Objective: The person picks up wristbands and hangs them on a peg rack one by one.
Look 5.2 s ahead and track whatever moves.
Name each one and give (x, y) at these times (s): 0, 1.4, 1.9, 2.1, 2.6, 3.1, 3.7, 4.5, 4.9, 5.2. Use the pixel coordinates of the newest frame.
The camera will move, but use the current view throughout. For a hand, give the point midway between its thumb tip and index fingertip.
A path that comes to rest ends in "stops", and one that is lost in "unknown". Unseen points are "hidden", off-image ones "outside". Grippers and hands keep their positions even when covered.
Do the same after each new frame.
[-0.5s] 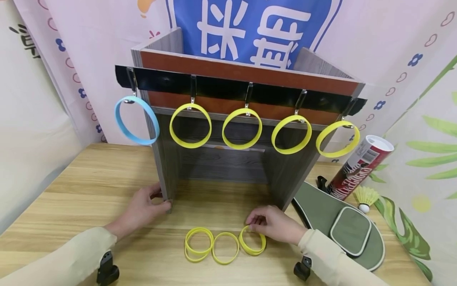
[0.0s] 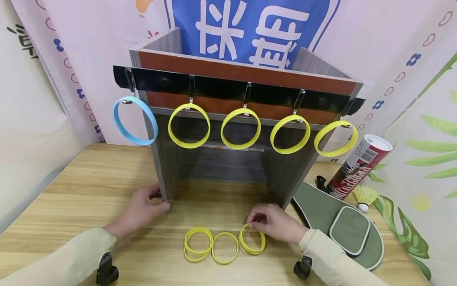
yellow wristband: (252, 238) (251, 231) (242, 227) (225, 226) (187, 222) (136, 190) (118, 125) (129, 120) stops
right hand: (242, 226) (250, 219) (242, 216) (228, 215) (194, 209) (157, 176) (143, 132) (146, 133) (145, 139) (146, 148)

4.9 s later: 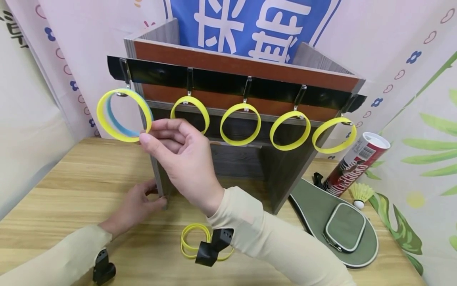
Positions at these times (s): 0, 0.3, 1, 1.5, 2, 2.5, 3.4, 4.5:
yellow wristband: (196, 237) (196, 237) (196, 237) (196, 237) (196, 237) (195, 234) (194, 235) (173, 170)
right hand: (141, 135) (143, 143) (173, 191) (192, 217) (197, 226) (195, 221) (194, 221) (188, 164)

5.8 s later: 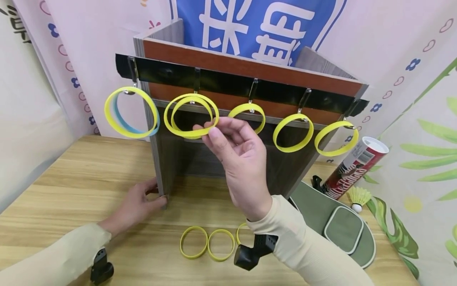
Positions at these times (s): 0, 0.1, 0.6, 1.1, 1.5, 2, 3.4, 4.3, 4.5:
yellow wristband: (193, 242) (193, 242) (193, 242) (193, 242) (193, 242) (193, 242) (196, 233) (195, 222) (193, 215)
right hand: (207, 128) (207, 129) (205, 134) (203, 140) (201, 151) (188, 199) (191, 220) (198, 210) (198, 205)

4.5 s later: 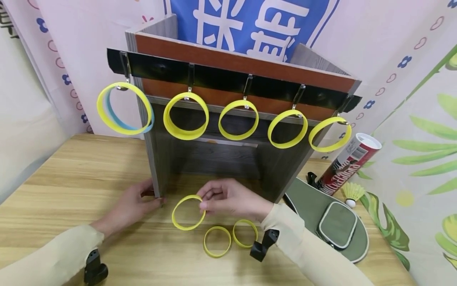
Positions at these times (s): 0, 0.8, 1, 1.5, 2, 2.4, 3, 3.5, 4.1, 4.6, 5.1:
yellow wristband: (189, 213) (220, 152) (237, 137) (244, 119) (242, 121) stops
right hand: (194, 203) (232, 152) (248, 138) (253, 126) (249, 131) (246, 134) (245, 146) (236, 181) (243, 220) (245, 226) (247, 228)

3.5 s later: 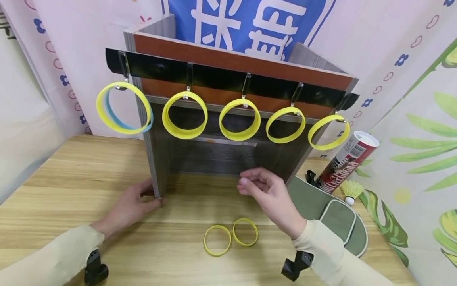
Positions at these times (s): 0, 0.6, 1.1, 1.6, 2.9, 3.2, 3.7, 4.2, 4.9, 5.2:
yellow wristband: (245, 232) (245, 232) (246, 232) (248, 234) (276, 163) (288, 136) (288, 124) stops
right hand: (236, 180) (242, 219) (245, 225) (247, 227) (284, 161) (297, 141) (296, 132) (288, 139) (249, 178) (231, 204)

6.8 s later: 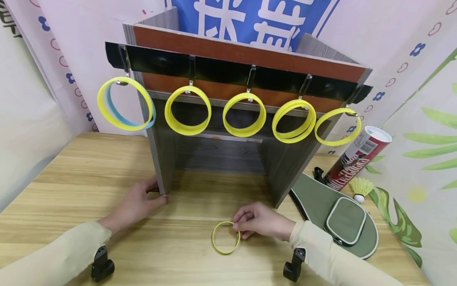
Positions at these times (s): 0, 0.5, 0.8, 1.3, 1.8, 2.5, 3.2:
yellow wristband: (226, 238) (228, 240) (234, 228) (249, 198) (278, 166) (350, 124) (344, 127)
right hand: (227, 228) (231, 231) (238, 220) (255, 194) (288, 168) (349, 136) (342, 137)

